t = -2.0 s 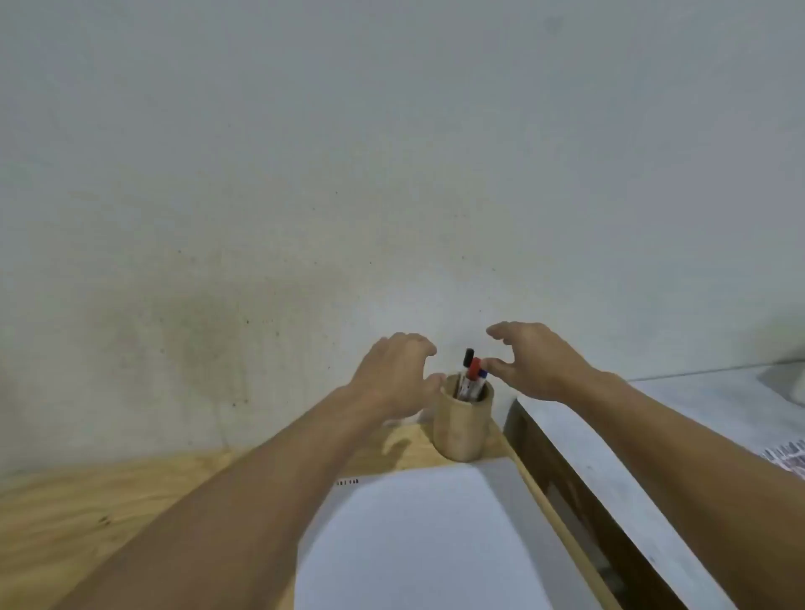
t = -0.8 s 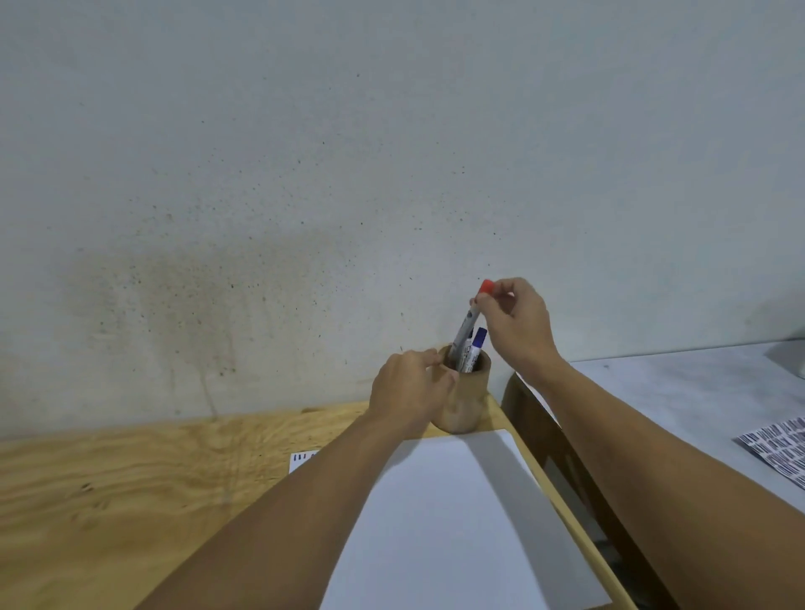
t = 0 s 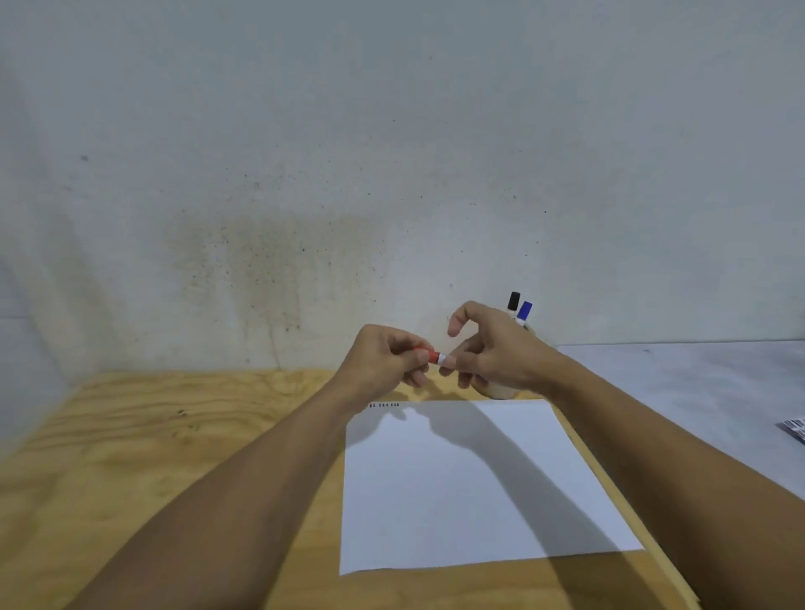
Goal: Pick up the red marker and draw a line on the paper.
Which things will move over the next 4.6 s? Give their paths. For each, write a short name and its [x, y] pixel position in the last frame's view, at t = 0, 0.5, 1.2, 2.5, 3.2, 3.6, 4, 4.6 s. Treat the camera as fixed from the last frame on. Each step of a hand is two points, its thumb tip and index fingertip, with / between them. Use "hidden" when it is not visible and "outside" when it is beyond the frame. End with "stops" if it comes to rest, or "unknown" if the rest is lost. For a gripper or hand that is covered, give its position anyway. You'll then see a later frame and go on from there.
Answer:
red marker: [450, 361] [470, 402] [446, 373] [448, 378] [442, 380] [439, 381] [439, 383] [447, 376]
red marker cap: [433, 357] [347, 385] [373, 420] [355, 384] stops
left hand: [424, 354]/[430, 355] [345, 392]/[339, 390] [363, 423]/[374, 419] [355, 390]/[345, 352] [369, 425]/[341, 400] [369, 425]/[339, 397] [370, 425]/[338, 393] [368, 387]/[354, 373]
right hand: [441, 357]/[452, 337] [454, 372]/[428, 368] [414, 394]/[417, 386] [416, 392]/[424, 393] [410, 396]/[420, 396] [408, 397]/[419, 397] [408, 399]/[416, 399] [422, 377]/[424, 374]

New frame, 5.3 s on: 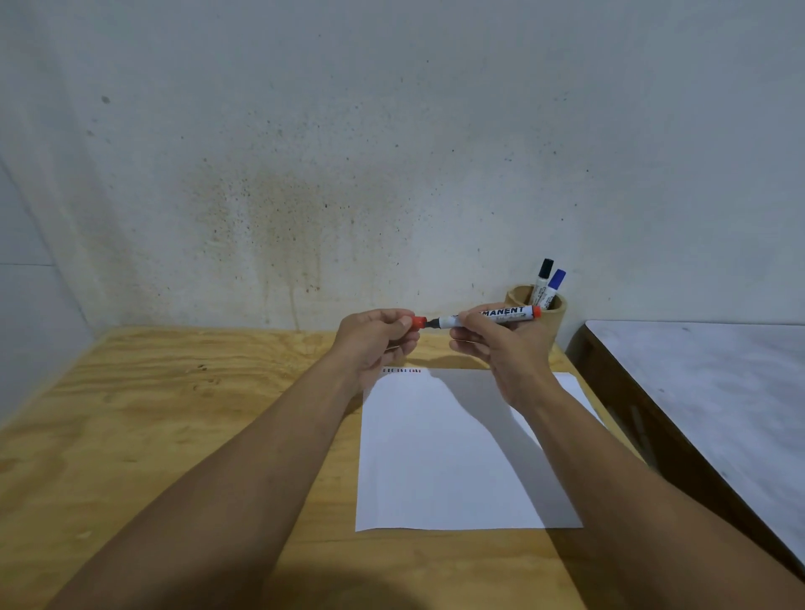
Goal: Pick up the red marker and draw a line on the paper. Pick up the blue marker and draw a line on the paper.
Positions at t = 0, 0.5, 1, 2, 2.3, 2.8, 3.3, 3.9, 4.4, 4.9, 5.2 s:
red marker: [488, 316] [518, 307] [615, 255] [554, 292] [552, 303] stops
blue marker: [548, 297] [548, 297] [548, 297] [548, 297] [553, 278] [565, 269] [513, 241] [458, 286] [486, 289] [489, 341] [485, 347]
red marker cap: [418, 323] [460, 316] [570, 295] [574, 267] [565, 291] stops
blue marker cap: [557, 279] [557, 279] [557, 279] [557, 279] [557, 273] [587, 234] hidden hidden [414, 327] [372, 342] [379, 347]
left hand: [408, 326]/[414, 321] [450, 321]/[451, 318] [527, 306]/[519, 294] [507, 338]/[525, 305] [511, 337]/[528, 301] [517, 343]/[528, 297] [504, 258]/[508, 270] [440, 310]/[439, 308] [404, 325]/[407, 339] [359, 334]/[372, 326] [370, 344]/[378, 338]
right hand: [461, 316]/[466, 319] [485, 305]/[485, 309] [590, 253]/[571, 270] [535, 280]/[564, 275] [556, 295]/[549, 278] [568, 238]/[579, 229] [554, 238]/[563, 242] [444, 275]/[444, 291] [451, 297]/[448, 306] [454, 345]/[452, 359] [447, 349]/[452, 354]

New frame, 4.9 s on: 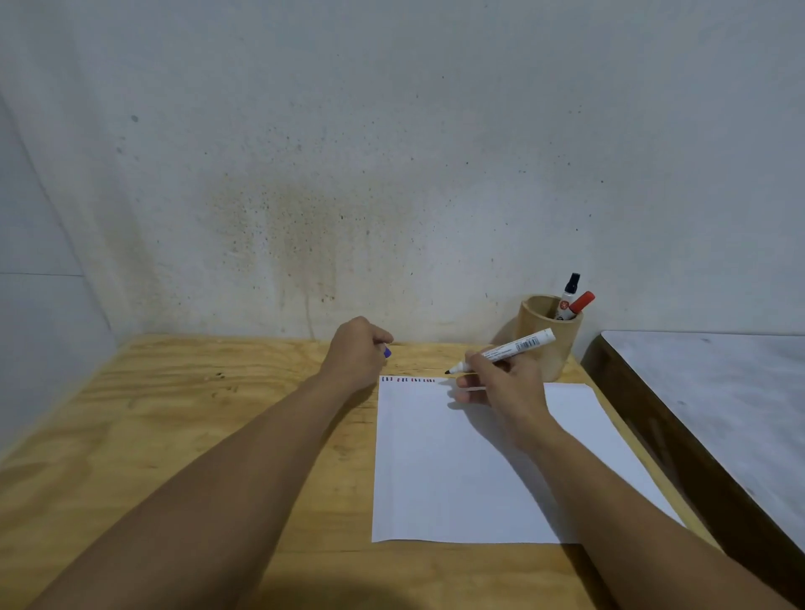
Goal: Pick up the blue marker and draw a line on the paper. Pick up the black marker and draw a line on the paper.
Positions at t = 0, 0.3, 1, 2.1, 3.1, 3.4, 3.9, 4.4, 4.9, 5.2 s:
blue marker: [503, 351] [499, 356] [488, 347] [479, 355] [505, 333] [508, 311] [541, 309] [604, 233] [583, 280] [565, 300]
blue marker cap: [386, 352] [393, 356] [392, 358] [392, 358] [394, 340] [434, 329] [479, 323] [542, 286] [601, 250] [580, 268]
black marker cap: [572, 283] [572, 283] [572, 283] [572, 283] [572, 283] [572, 283] [572, 283] [572, 283] [562, 281] [556, 279]
left hand: [373, 343]/[385, 336] [384, 354]/[391, 348] [400, 401]/[366, 375] [399, 404]/[366, 374] [405, 346]/[403, 346] [429, 333]/[430, 327] [471, 330]/[472, 327] [524, 329]/[518, 317] [523, 349]/[534, 324] [519, 348]/[533, 323]
right hand: [468, 356]/[466, 370] [461, 360]/[466, 364] [455, 368]/[461, 367] [449, 373]/[453, 376] [474, 337]/[475, 336] [477, 315]/[481, 314] [503, 311]/[507, 317] [610, 243]/[597, 253] [574, 268]/[583, 249] [542, 285]/[558, 278]

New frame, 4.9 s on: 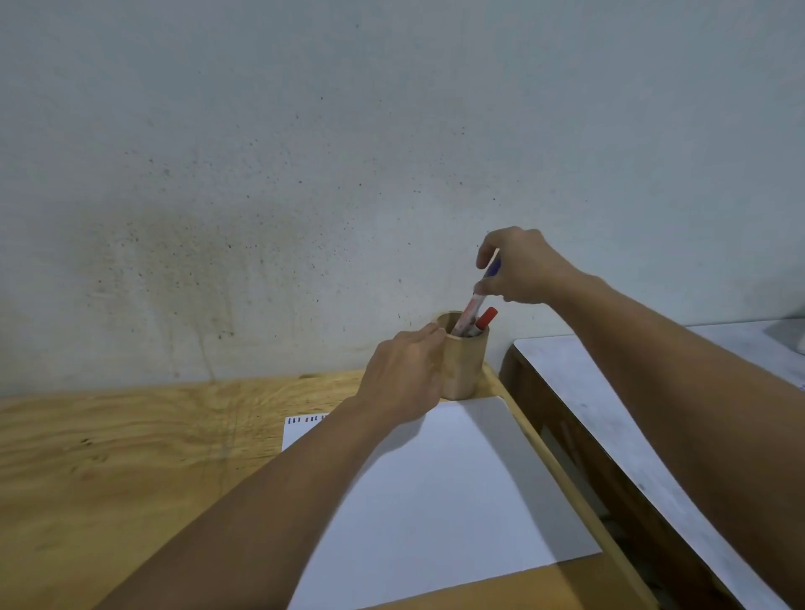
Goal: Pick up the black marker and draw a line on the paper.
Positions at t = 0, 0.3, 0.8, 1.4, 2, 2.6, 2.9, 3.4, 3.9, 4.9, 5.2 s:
blue marker: [477, 299] [466, 319] [448, 326] stops
black marker: [464, 316] [460, 316] [454, 316] [480, 235] [393, 328] [390, 333] [406, 348] [405, 389] [406, 390] [405, 349] [408, 344]
blue marker cap: [493, 268] [477, 287] [451, 317] stops
black marker cap: [467, 297] [461, 296] [452, 295] [484, 184] hidden hidden hidden hidden hidden [310, 381] [343, 372]
left hand: [432, 371]/[442, 344] [429, 370]/[441, 342] [429, 368]/[447, 334] [428, 375]/[453, 321] [367, 324]/[373, 317] [263, 396]/[282, 394] [292, 422]/[284, 413] [303, 430]/[285, 408] [306, 431]/[285, 406] [303, 389]/[306, 378] [335, 384]/[340, 372]
right hand: [474, 285]/[481, 266] [448, 303]/[464, 294] [462, 316]/[455, 305] [485, 206]/[481, 202] [394, 326]/[392, 333] [392, 354]/[365, 338] [377, 350]/[372, 363] [369, 403]/[375, 404] [370, 405]/[375, 405] [373, 355]/[385, 353] [375, 353]/[388, 345]

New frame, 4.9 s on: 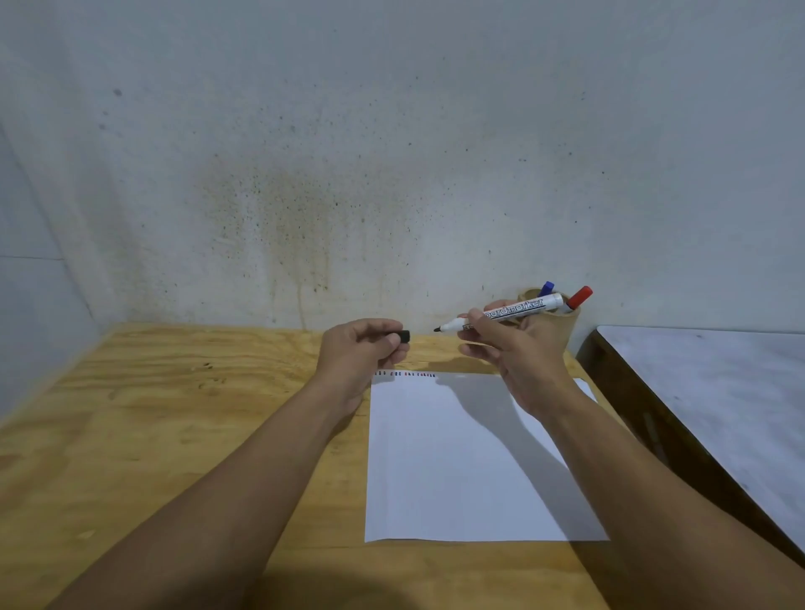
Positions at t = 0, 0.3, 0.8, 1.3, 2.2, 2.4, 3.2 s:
black marker: [502, 313] [507, 309] [529, 309] [595, 263] [562, 294] [558, 300] [571, 296]
black marker cap: [402, 336] [437, 330] [465, 328] [554, 311] [575, 269] [567, 283] [583, 282]
left hand: [396, 342]/[399, 332] [429, 340]/[435, 329] [460, 338]/[464, 330] [506, 332]/[495, 321] [523, 339]/[540, 313] [521, 337]/[539, 305] [499, 350]/[500, 297]
right hand: [469, 316]/[481, 315] [474, 313]/[486, 307] [488, 320]/[503, 316] [568, 268]/[557, 280] [567, 264]/[572, 260] [558, 270]/[571, 272] [596, 278]/[595, 286]

